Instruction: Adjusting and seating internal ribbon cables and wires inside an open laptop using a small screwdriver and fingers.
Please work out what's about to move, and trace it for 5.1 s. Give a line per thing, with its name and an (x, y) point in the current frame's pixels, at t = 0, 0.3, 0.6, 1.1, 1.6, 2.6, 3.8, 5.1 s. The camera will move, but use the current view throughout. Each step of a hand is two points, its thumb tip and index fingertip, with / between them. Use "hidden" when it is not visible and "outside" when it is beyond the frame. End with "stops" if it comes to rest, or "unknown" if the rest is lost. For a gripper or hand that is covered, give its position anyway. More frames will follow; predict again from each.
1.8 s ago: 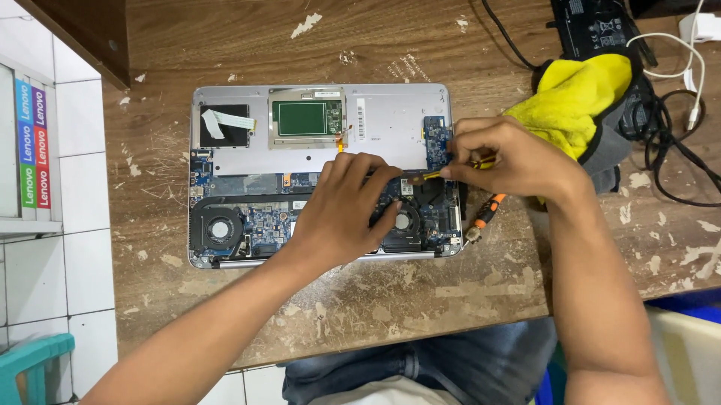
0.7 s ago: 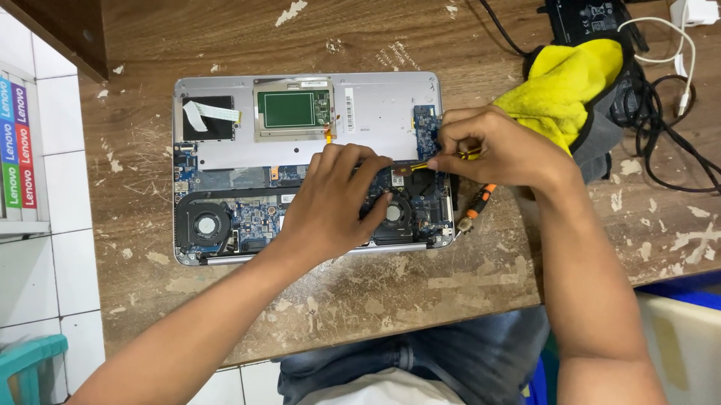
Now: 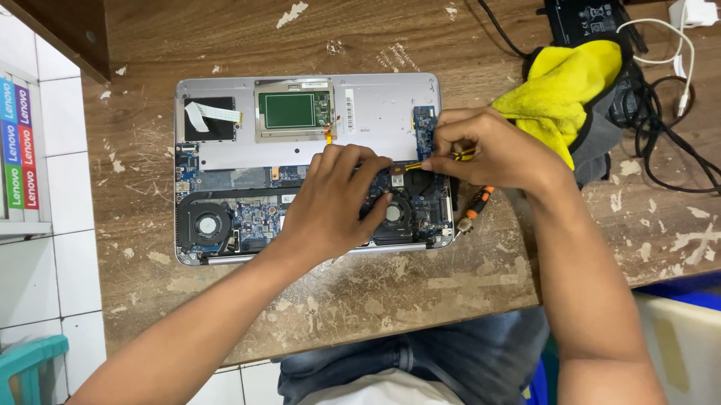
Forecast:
small yellow screwdriver: (433, 163) (433, 162) (432, 173) (431, 175) (423, 176) (423, 180) (423, 157) (423, 152)
left hand: (381, 196)/(388, 166) (381, 196)/(387, 168) (382, 196)/(387, 168) (382, 196)/(387, 169) (381, 197)/(387, 169) (383, 197)/(388, 186) (393, 210)/(387, 202) (393, 210)/(391, 197)
right hand: (428, 168)/(445, 168) (429, 169)/(446, 167) (429, 175)/(443, 176) (434, 179)/(447, 179) (422, 180)/(436, 179) (423, 185)/(437, 183) (423, 165)/(434, 156) (425, 163)/(434, 152)

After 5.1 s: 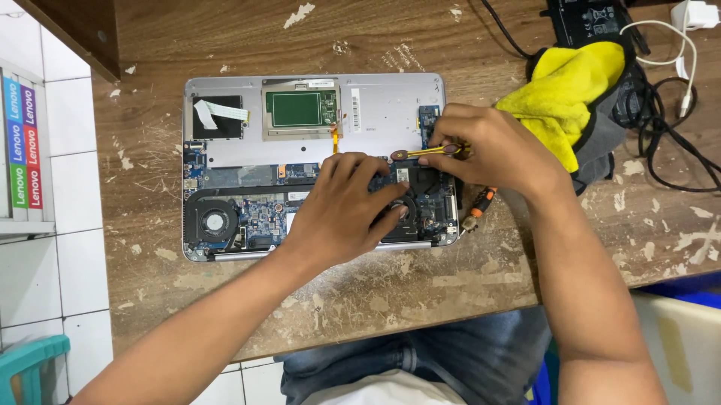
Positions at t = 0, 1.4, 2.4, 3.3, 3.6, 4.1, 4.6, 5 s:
small yellow screwdriver: (428, 151) (443, 140) (436, 137) (427, 133) (431, 142) (428, 151) stops
left hand: (398, 208)/(397, 194) (396, 205)/(391, 197) (411, 256)/(393, 197) (410, 242)/(395, 180) (410, 244)/(392, 185) (409, 245)/(392, 184) (411, 244)/(404, 180) (411, 244)/(407, 179)
right hand: (430, 162)/(439, 150) (430, 148)/(441, 138) (421, 143)/(434, 139) (425, 139)/(423, 127) (428, 144)/(441, 140) (422, 155)/(444, 156) (431, 154)/(452, 155) (424, 156)/(446, 156)

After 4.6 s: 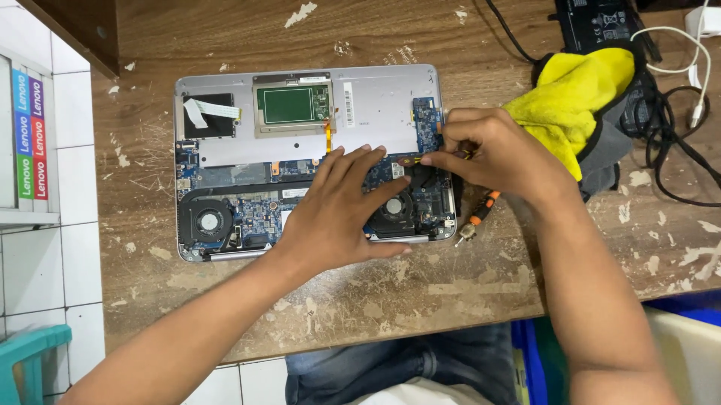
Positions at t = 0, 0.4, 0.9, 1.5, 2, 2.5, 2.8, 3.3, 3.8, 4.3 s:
small yellow screwdriver: (434, 158) (431, 158) (430, 159) (430, 164) (430, 160) (430, 174) (430, 172) (431, 171) (431, 176) (435, 177)
left hand: (408, 252)/(403, 186) (408, 252)/(406, 186) (408, 252)/(403, 185) (409, 252)/(402, 182) (411, 252)/(391, 168) stops
right hand: (432, 161)/(453, 163) (424, 162)/(446, 163) (425, 161)/(446, 166) (425, 165)/(448, 166) (422, 163)/(443, 164) (426, 180)/(450, 179) (425, 179)/(450, 177) (425, 178)/(449, 177) (427, 180)/(450, 179) (432, 182)/(457, 177)

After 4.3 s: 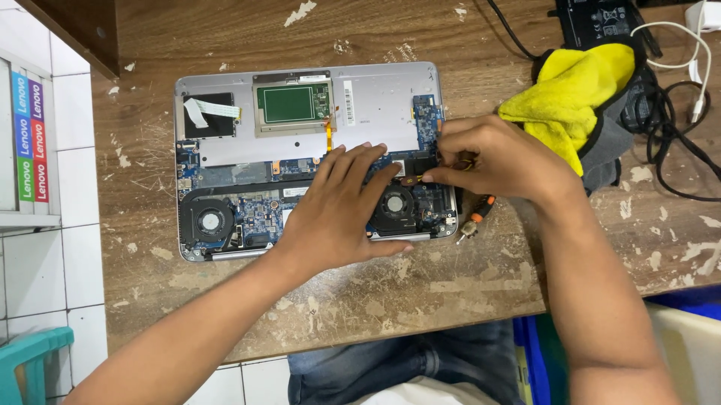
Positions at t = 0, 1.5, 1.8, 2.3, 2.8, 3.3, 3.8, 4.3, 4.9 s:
small yellow screwdriver: (436, 174) (433, 180) (436, 166) (431, 171) (437, 164) (451, 142) (451, 161) (446, 161) (431, 164)
right hand: (433, 179)/(457, 174) (430, 185)/(451, 180) (432, 170)/(453, 166) (423, 177)/(448, 172) (428, 170)/(454, 163) (441, 147)/(471, 143) (436, 166)/(473, 163) (436, 183)/(431, 154) (421, 177)/(413, 166)

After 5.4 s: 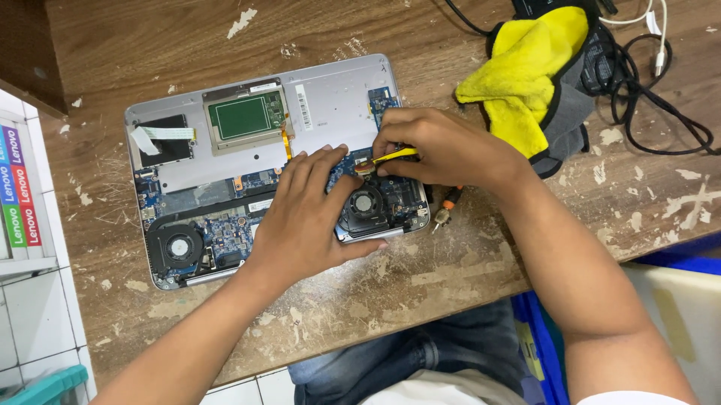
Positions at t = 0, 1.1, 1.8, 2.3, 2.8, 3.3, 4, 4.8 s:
small yellow screwdriver: (389, 158) (385, 158) (389, 158) (402, 162) (391, 180) (388, 183) (387, 183) (376, 193)
left hand: (384, 248)/(354, 186) (383, 248)/(356, 185) (385, 248)/(355, 185) (384, 235)/(360, 179) (376, 224)/(357, 184) (371, 216)/(361, 187) (376, 223)/(362, 194) (372, 226)/(359, 213)
right hand: (381, 173)/(378, 160) (381, 175)/(380, 158) (382, 178)/(373, 162) (377, 191)/(380, 180) (370, 202)/(348, 185) (369, 208)/(355, 193) (372, 214)/(357, 198) (371, 229)/(346, 185)

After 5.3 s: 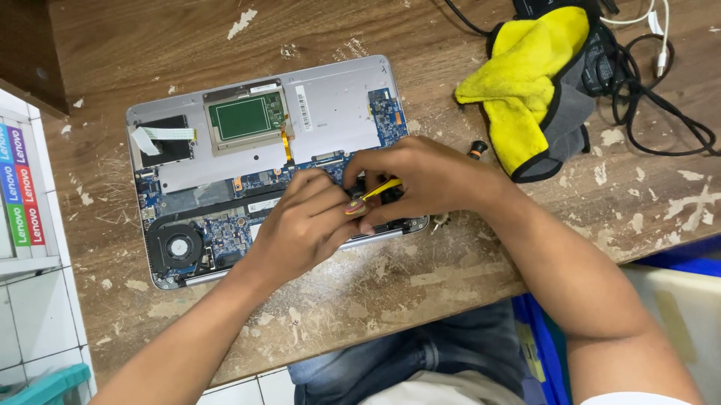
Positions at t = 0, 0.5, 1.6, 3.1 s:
right hand: (367, 228)/(348, 191) (364, 230)/(346, 191) (371, 239)/(348, 191) (355, 224)/(360, 204)

